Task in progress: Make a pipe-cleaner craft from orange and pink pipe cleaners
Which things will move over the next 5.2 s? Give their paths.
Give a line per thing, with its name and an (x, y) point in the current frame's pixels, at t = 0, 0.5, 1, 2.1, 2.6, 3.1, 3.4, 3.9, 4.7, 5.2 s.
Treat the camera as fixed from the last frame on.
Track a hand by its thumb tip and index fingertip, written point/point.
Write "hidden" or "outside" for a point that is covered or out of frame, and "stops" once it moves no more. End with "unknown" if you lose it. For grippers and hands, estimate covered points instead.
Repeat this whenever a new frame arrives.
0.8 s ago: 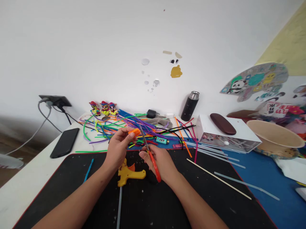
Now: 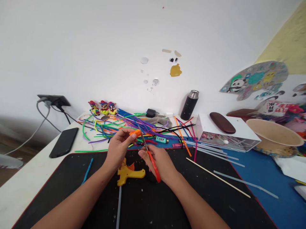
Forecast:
red and yellow handled scissors: (149, 153) (150, 154) (154, 148) (153, 149) (151, 149) (149, 152) (149, 153) (149, 153) (150, 149) (150, 151)
right hand: (138, 151)/(140, 154) (139, 150)/(143, 158) (144, 144)/(147, 154) (146, 142)/(141, 145) (142, 146)/(140, 148) (139, 149)/(140, 152) (138, 150)/(139, 153) (138, 150)/(142, 157) (140, 148)/(141, 147) (140, 150)/(141, 149)

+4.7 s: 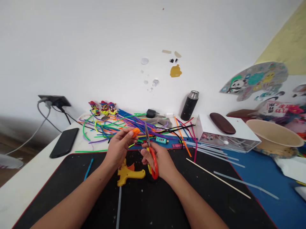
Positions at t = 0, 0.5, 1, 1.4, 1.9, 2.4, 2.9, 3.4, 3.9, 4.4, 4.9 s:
left hand: (134, 132)/(134, 130) (134, 131)/(134, 132) (137, 134)/(137, 133) (136, 133)/(136, 131) (136, 134)/(133, 129) (138, 135)/(133, 130) (139, 137)/(135, 132) (139, 137)/(136, 132) (140, 137)/(136, 132) (137, 135)/(133, 130) (132, 131)/(130, 128)
right hand: (140, 149)/(141, 147) (140, 150)/(141, 149) (140, 151)/(142, 154) (141, 148)/(142, 151) (136, 156)/(140, 149) (139, 150)/(141, 151) (137, 151)/(141, 155) (138, 151)/(143, 157) (139, 151)/(146, 158) (143, 147)/(144, 149) (143, 150)/(150, 153)

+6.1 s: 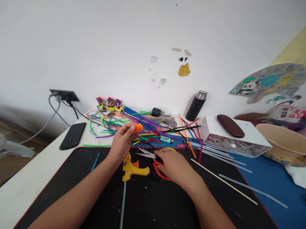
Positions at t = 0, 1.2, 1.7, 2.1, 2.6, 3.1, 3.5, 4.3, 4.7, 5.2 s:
orange pipe-cleaner coil: (138, 128) (145, 134) (152, 143) (152, 143) (151, 140) (151, 142) (152, 140) (152, 144) stops
left hand: (136, 126)/(135, 126) (144, 132)/(143, 132) (150, 142)/(150, 140) (151, 141)/(152, 140) (154, 146)/(153, 137) (155, 145)/(153, 142) (152, 140)/(153, 144) (151, 139)/(153, 147) (153, 144)/(150, 142) (153, 141)/(153, 146)
right hand: (159, 165)/(154, 154) (152, 152)/(150, 147) (153, 142)/(151, 144) (154, 142)/(153, 147) (155, 140)/(154, 144) (155, 140)/(155, 145) (157, 138)/(156, 145) (153, 143)/(152, 143) stops

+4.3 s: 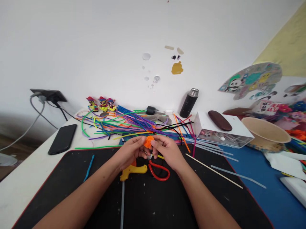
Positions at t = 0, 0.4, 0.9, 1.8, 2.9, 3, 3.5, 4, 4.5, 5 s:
left hand: (148, 137)/(150, 145) (150, 142)/(147, 140) (149, 140)/(150, 144) (149, 142)/(147, 140) (152, 143)/(151, 138) (152, 142)/(151, 137) (150, 141)/(149, 136) (150, 142)/(150, 137) (150, 142)/(147, 138) (147, 141)/(148, 139)

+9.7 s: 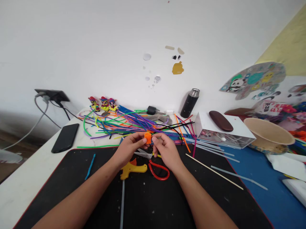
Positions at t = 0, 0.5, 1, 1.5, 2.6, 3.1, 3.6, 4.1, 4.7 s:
orange pipe-cleaner coil: (148, 137) (148, 139) (147, 137) (148, 138) (148, 139) (149, 139) (140, 133) (114, 134) (110, 139)
left hand: (149, 140)/(150, 137) (151, 143)/(149, 138) (149, 140)/(147, 135) (150, 143)/(149, 138) (151, 143)/(149, 138) (151, 143)/(149, 137) (144, 139)/(140, 132) (117, 137)/(112, 134) (112, 143)/(109, 139)
right hand: (152, 136)/(152, 140) (150, 138)/(150, 140) (150, 139)/(149, 140) (150, 139)/(149, 141) (151, 139)/(150, 142) (151, 138)/(151, 140) (152, 137)/(153, 141) (148, 142)/(149, 145) (147, 145)/(147, 147)

